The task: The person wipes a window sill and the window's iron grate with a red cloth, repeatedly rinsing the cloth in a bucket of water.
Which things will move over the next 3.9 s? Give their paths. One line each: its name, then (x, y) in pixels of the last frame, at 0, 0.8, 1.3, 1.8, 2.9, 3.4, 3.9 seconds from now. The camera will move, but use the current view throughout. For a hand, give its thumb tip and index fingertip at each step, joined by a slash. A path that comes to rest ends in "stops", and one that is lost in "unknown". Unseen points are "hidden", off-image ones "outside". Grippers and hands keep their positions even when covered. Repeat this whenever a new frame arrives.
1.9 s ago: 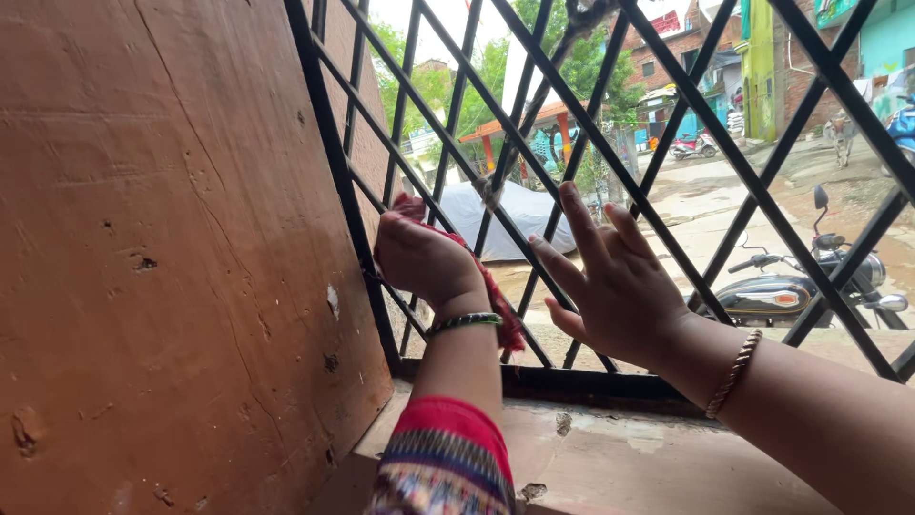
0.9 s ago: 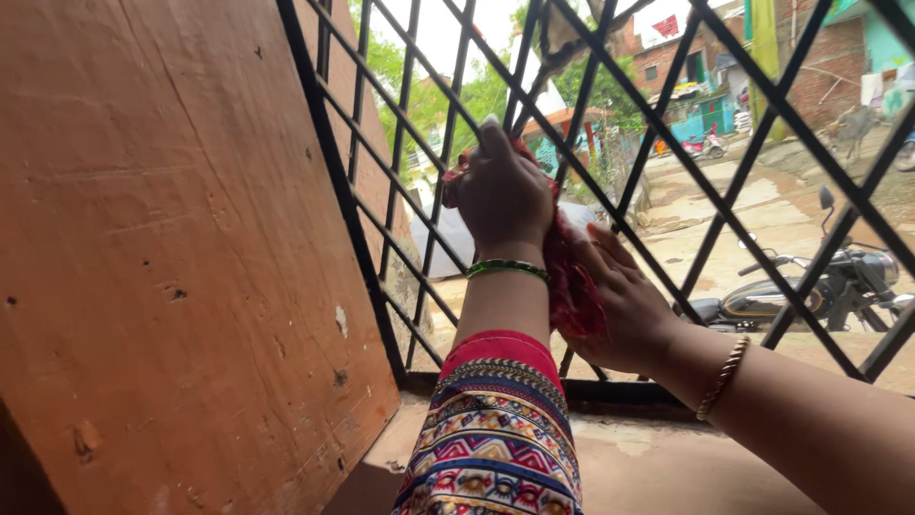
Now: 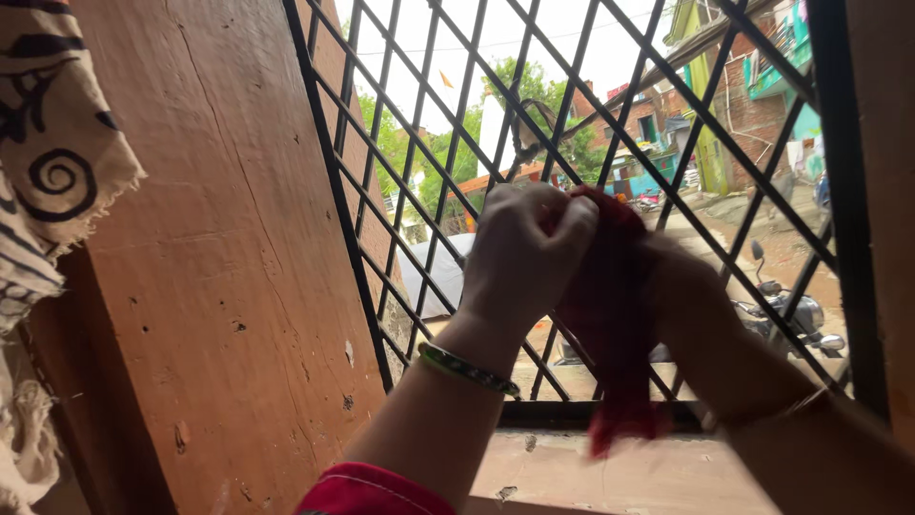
red cloth: (608, 286) (664, 51) (696, 105) (698, 177) (675, 170) (721, 150) (708, 173)
left hand: (590, 218)/(567, 211) (645, 385)/(593, 296) (633, 376)/(592, 299) (628, 379)/(594, 302) (622, 220)/(578, 84) (626, 209)/(575, 80) (625, 224)/(574, 94)
right hand: (633, 213)/(607, 202) (654, 48)/(651, 20) (701, 61)/(697, 33) (727, 125)/(713, 96) (682, 113)/(661, 77) (740, 101)/(729, 27) (718, 125)/(703, 102)

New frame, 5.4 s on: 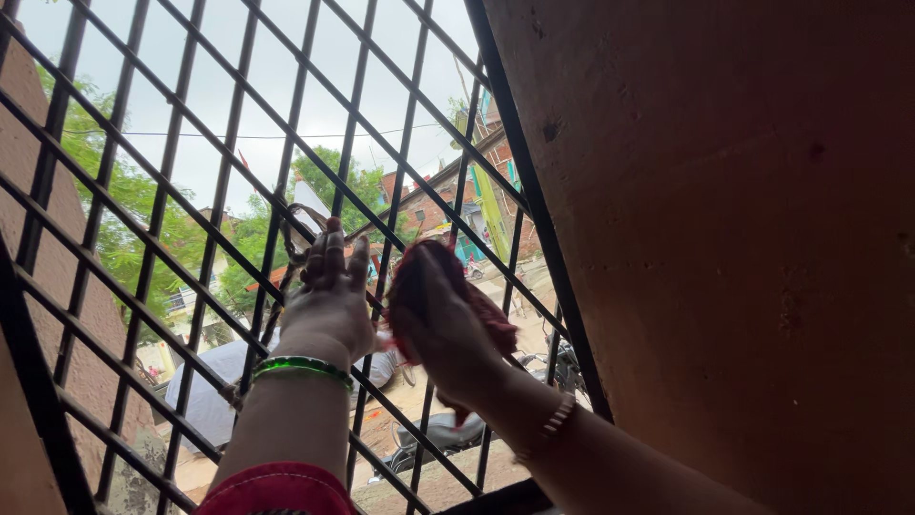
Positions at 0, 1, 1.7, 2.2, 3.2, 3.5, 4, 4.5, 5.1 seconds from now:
red cloth: (450, 303) (510, 320) (519, 338) (403, 289) (346, 277) (365, 277) (331, 240) (304, 353) (253, 237)
left hand: (396, 339)/(357, 239) (356, 287)/(379, 264) (347, 300)/(378, 262) (363, 327)/(304, 253) (358, 379)/(302, 295) (356, 382)/(304, 299) (350, 384)/(301, 309) (353, 382)/(307, 296) (301, 394)/(221, 339)
right hand: (398, 310)/(392, 281) (472, 311)/(490, 257) (530, 311)/(513, 269) (369, 209)/(358, 181) (302, 210)/(343, 184) (325, 228)/(328, 212) (263, 205)/(271, 188) (272, 293)/(259, 248) (209, 192)/(185, 162)

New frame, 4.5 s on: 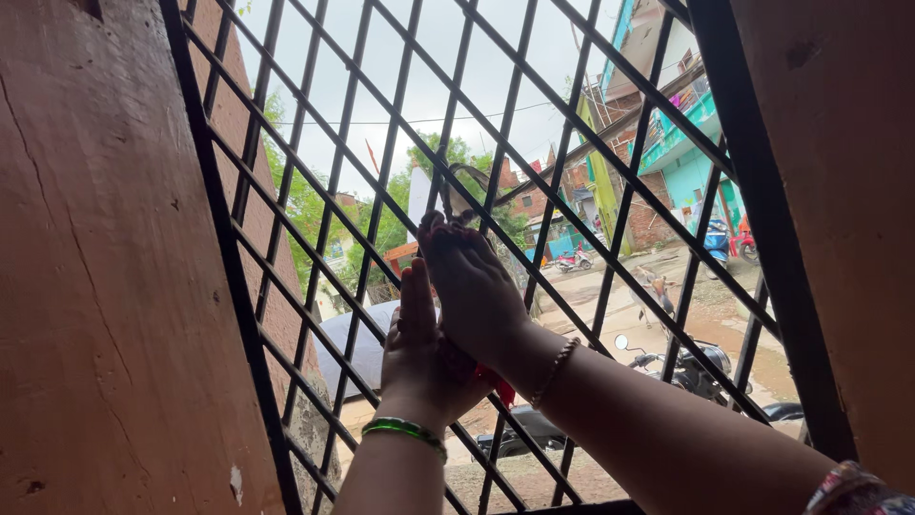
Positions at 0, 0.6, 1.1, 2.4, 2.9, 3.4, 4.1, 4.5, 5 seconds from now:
red cloth: (465, 336) (423, 217) (395, 256) (522, 393) (573, 442) (628, 474) (444, 275) (347, 209) (361, 256)
left hand: (506, 369)/(462, 277) (457, 374)/(385, 312) (460, 377)/(385, 322) (448, 365)/(373, 284) (567, 436)/(504, 328) outside/(582, 424) (412, 341)/(383, 305) (404, 435)/(364, 332) (399, 435)/(375, 357)
right hand: (434, 273)/(425, 228) (385, 172)/(367, 143) (391, 233)/(378, 185) (531, 445)/(512, 403) outside/(573, 477) outside (442, 266)/(427, 230) (366, 233)/(297, 203) (358, 272)/(356, 243)

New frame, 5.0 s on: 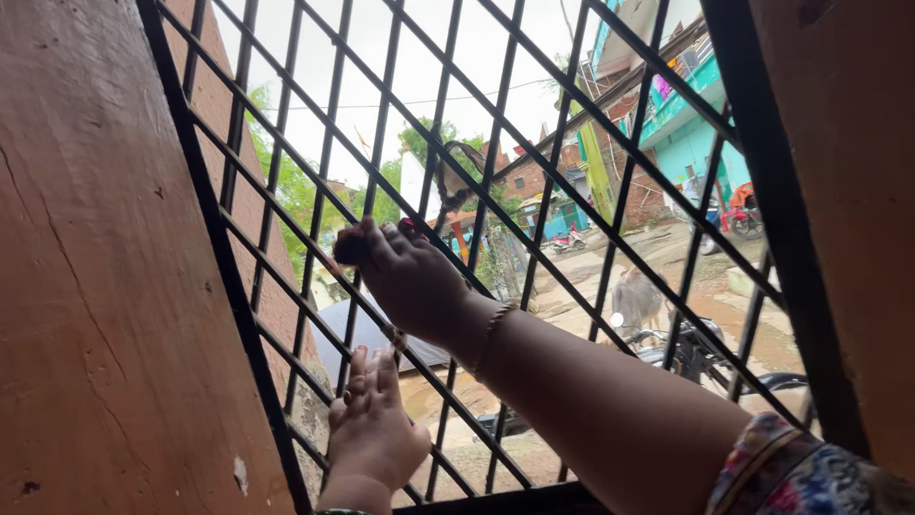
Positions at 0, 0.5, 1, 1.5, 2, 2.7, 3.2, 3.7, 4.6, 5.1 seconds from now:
red cloth: (360, 246) (427, 322) (497, 377) (568, 428) (541, 505) (279, 276) (309, 227) (276, 218) (405, 371) (504, 499)
left hand: (410, 427)/(381, 349) (407, 424)/(381, 359) (410, 425)/(378, 364) (408, 423)/(381, 363) (397, 419)/(372, 353) (253, 254)/(225, 277) (307, 241)/(283, 215) (284, 215)/(235, 189) (437, 383)/(415, 354) (547, 491)/(523, 482)
right hand: (359, 263)/(354, 233) (443, 367)/(446, 363) (504, 430)/(501, 421) (560, 493)/(547, 479) outside (444, 243)/(452, 153) (445, 237)/(460, 172) (444, 238)/(462, 171) (438, 242)/(453, 157) (432, 234)/(450, 160)

